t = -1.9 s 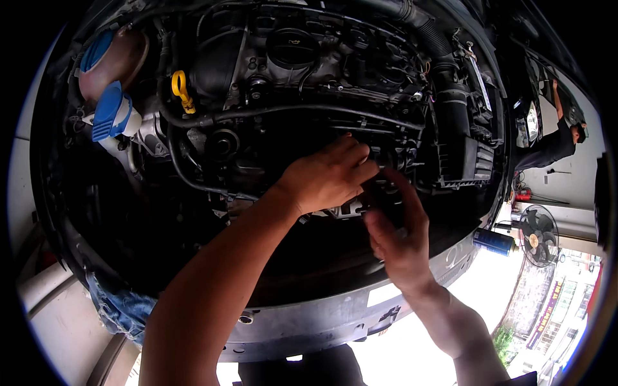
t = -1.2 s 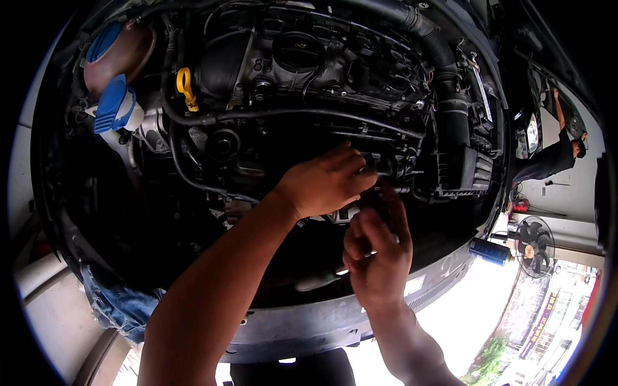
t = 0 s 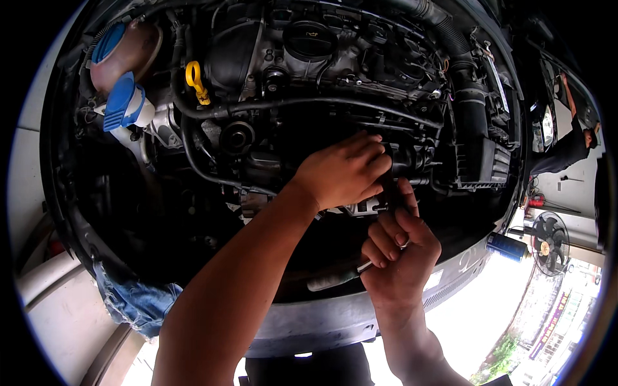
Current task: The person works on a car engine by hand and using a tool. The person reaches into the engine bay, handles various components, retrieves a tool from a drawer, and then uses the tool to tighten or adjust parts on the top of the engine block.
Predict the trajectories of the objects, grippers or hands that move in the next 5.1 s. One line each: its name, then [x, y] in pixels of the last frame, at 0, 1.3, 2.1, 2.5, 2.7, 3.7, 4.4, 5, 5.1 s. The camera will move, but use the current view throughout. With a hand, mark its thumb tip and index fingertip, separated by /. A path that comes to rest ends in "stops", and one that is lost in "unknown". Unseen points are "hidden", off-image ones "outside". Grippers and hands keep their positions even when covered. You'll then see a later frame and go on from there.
black-handled socket driver: [391, 193] [389, 221] [382, 216] [379, 217] [382, 208] [370, 196] [388, 214] [399, 232] [401, 230]
left hand: [371, 183]/[381, 160] [369, 186]/[379, 164] [379, 186]/[378, 165] [376, 184]/[375, 168] [370, 183]/[379, 162] [332, 123]/[338, 109] [332, 115]/[342, 105] stops
right hand: [400, 216]/[398, 180] [385, 236]/[369, 211] [368, 241]/[377, 203] [365, 245]/[378, 203] [371, 229]/[390, 184] [362, 231]/[379, 191] [384, 248]/[401, 211] [400, 275]/[418, 241] [400, 277]/[418, 243]

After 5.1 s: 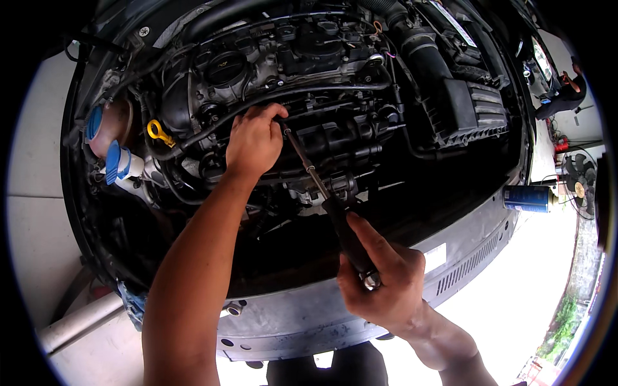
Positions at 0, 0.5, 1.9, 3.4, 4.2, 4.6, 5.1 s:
black-handled socket driver: [333, 206] [399, 201] [366, 169] [364, 175] [363, 172] [362, 171] [368, 166]
left hand: [269, 122]/[281, 111] [271, 127]/[277, 119] [274, 128]/[279, 123] [307, 147]/[308, 131] [354, 190]/[370, 166] [356, 175]/[363, 158] [358, 166]/[369, 146]
right hand: [354, 258]/[355, 215] [416, 249]/[424, 208] [380, 206]/[378, 167] [377, 200]/[376, 162] [385, 173]/[363, 177] [352, 186]/[355, 168] [359, 177]/[360, 163]

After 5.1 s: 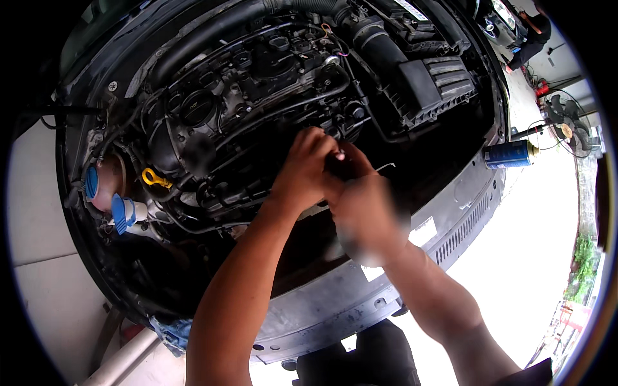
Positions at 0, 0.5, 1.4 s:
ratchet wrench with gray-green handle: [335, 250] [323, 237] [300, 212]
right hand: [330, 181]/[330, 167] [325, 173]/[339, 140] [307, 235]/[318, 205]

